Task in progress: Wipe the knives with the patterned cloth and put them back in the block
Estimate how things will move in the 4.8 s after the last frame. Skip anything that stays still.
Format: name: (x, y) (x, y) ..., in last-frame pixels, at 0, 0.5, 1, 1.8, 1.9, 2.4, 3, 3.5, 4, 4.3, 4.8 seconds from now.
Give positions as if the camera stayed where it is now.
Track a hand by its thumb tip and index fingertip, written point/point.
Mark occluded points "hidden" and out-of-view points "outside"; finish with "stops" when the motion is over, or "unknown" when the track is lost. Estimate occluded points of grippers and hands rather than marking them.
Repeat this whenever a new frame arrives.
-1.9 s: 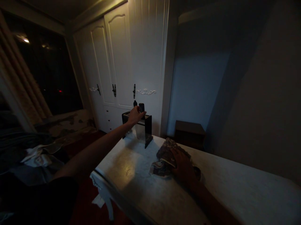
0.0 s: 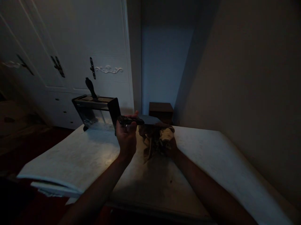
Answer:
black-handled cleaver: (145, 120) (152, 125) (155, 125) (148, 121) (145, 120) (148, 125) (145, 124) (145, 121) (148, 127) (149, 129) (149, 124)
patterned cloth: (155, 139) hidden hidden (166, 140) (168, 135) (155, 130) (155, 134) (148, 139) (152, 138) (154, 142) (153, 144)
left hand: (136, 121)/(130, 118) (144, 139)/(139, 125) (144, 145)/(144, 141) (145, 141)/(143, 142) (145, 139)/(142, 141) (143, 143)/(143, 143) (142, 140)/(141, 143) (141, 140)/(141, 143) (142, 144)/(141, 143) stops

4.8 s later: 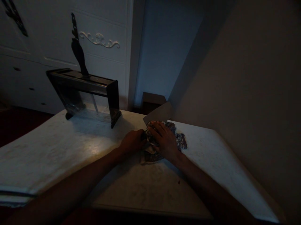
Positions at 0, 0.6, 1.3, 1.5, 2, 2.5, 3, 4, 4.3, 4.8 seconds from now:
black-handled cleaver: (153, 117) (152, 116) (157, 117) (162, 116) (156, 125) (153, 119) (155, 118) stops
patterned cloth: (159, 141) (159, 142) (157, 142) (156, 140) (166, 132) (173, 134) (168, 136) (157, 153) stops
left hand: (145, 139)/(144, 138) (144, 136)/(144, 136) (146, 138)/(144, 136) (146, 138)/(144, 136) (146, 139)/(145, 137) (144, 137)/(145, 135) (147, 138)/(146, 138) (146, 143)/(143, 142) (144, 147)/(138, 143) (152, 143)/(146, 142)
right hand: (153, 143)/(148, 127) (153, 142)/(150, 132) (154, 142)/(153, 130) (154, 140)/(151, 127) (167, 127)/(164, 115) (173, 126)/(173, 116) (169, 130)/(168, 120) (152, 145)/(144, 136) (153, 146)/(147, 134) (154, 147)/(150, 137)

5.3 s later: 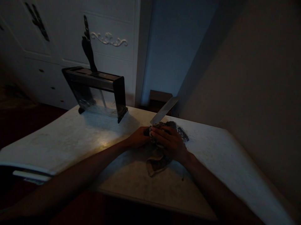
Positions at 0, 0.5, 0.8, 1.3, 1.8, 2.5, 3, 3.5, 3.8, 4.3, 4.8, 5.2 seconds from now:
black-handled cleaver: (160, 115) (157, 112) (160, 117) (162, 122) (167, 125) (167, 125) (167, 121) (163, 111) (158, 109) (153, 109) (160, 113) (158, 112)
patterned cloth: (161, 149) (162, 144) (164, 140) (174, 132) (179, 131) (184, 130) (187, 132) (172, 141) (167, 144) (164, 146) (164, 144) (170, 139)
left hand: (156, 138)/(154, 137) (155, 134)/(152, 134) (157, 137)/(154, 138) (153, 140)/(152, 140) (148, 144)/(153, 143) (149, 144)/(152, 143) (155, 134)/(150, 135) (149, 121)/(154, 132) (146, 117)/(150, 128) (142, 117)/(147, 127) (149, 119)/(149, 134) (149, 118)/(151, 131)
right hand: (157, 142)/(150, 132) (159, 136)/(156, 124) (166, 135)/(168, 123) (176, 127)/(179, 115) (188, 123)/(194, 111) (193, 126)/(200, 112) (194, 127)/(202, 115) (173, 135)/(178, 121) (164, 143)/(165, 129) (161, 149)/(156, 136) (158, 138)/(152, 130) (160, 136)/(153, 127)

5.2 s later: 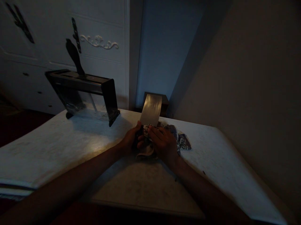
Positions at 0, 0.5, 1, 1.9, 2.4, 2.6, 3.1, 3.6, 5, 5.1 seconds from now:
black-handled cleaver: (150, 114) (148, 114) (149, 114) (149, 113) (150, 112) (150, 112) (147, 108) (145, 105) (148, 104) (148, 105)
patterned cloth: (162, 141) (166, 138) (160, 142) (163, 139) (156, 149) (155, 150) (154, 150) (154, 150) (157, 147) (157, 148)
left hand: (141, 121)/(143, 134) (138, 122)/(141, 130) (141, 121)/(142, 132) (140, 122)/(144, 131) (145, 124)/(146, 128) (149, 128)/(150, 127) (149, 130)/(151, 125) (149, 128)/(150, 123) (149, 126)/(148, 121) (150, 128)/(150, 122)
right hand: (153, 137)/(145, 129) (167, 130)/(167, 120) (158, 140)/(155, 126) (162, 135)/(160, 124) (154, 148)/(150, 133) (153, 150)/(148, 135) (152, 149)/(147, 135) (153, 149)/(148, 135) (155, 145)/(152, 131) (155, 146)/(152, 129)

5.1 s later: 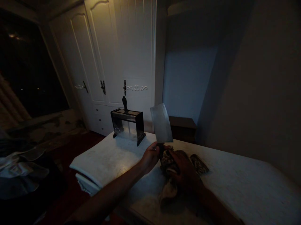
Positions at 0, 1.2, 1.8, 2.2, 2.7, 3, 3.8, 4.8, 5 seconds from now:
black-handled cleaver: (162, 129) (137, 123) (110, 92) (121, 89) (123, 94) (125, 96) (129, 107) (134, 112) (133, 113)
left hand: (163, 149)/(164, 143) (119, 122)/(125, 121) (94, 72)/(109, 79) (111, 71)/(119, 78) (119, 77)/(124, 83) (122, 82)/(126, 88) (130, 100)/(130, 105) (136, 108)/(138, 106) (134, 96)/(137, 91)

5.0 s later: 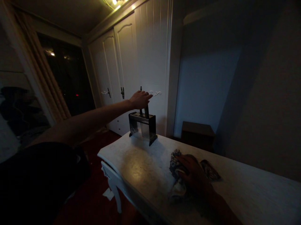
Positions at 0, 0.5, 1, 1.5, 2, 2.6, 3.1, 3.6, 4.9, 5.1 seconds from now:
patterned cloth: (179, 172) (179, 172) (179, 172) (179, 172) (179, 172) (179, 172) (184, 168) (186, 165) stops
black-handled honing steel: (141, 112) (141, 112) (141, 113) (140, 108) (134, 82) (143, 109) (164, 117) (174, 136) (199, 160) (200, 160)
left hand: (149, 102)/(152, 97) (141, 107)/(141, 98) (143, 110)/(140, 106) (140, 102)/(139, 99) (135, 70)/(131, 67) (148, 89)/(140, 88) (156, 101)/(151, 103) (163, 128)/(159, 129) (173, 153)/(181, 152) (172, 153)/(180, 151)
right hand: (180, 170)/(175, 157) (180, 170)/(175, 157) (179, 170)/(176, 157) (179, 169)/(176, 157) (179, 170)/(176, 157) (179, 170)/(176, 156) (188, 160)/(186, 153) (194, 154)/(193, 150) (191, 157)/(193, 153) (192, 156)/(194, 153)

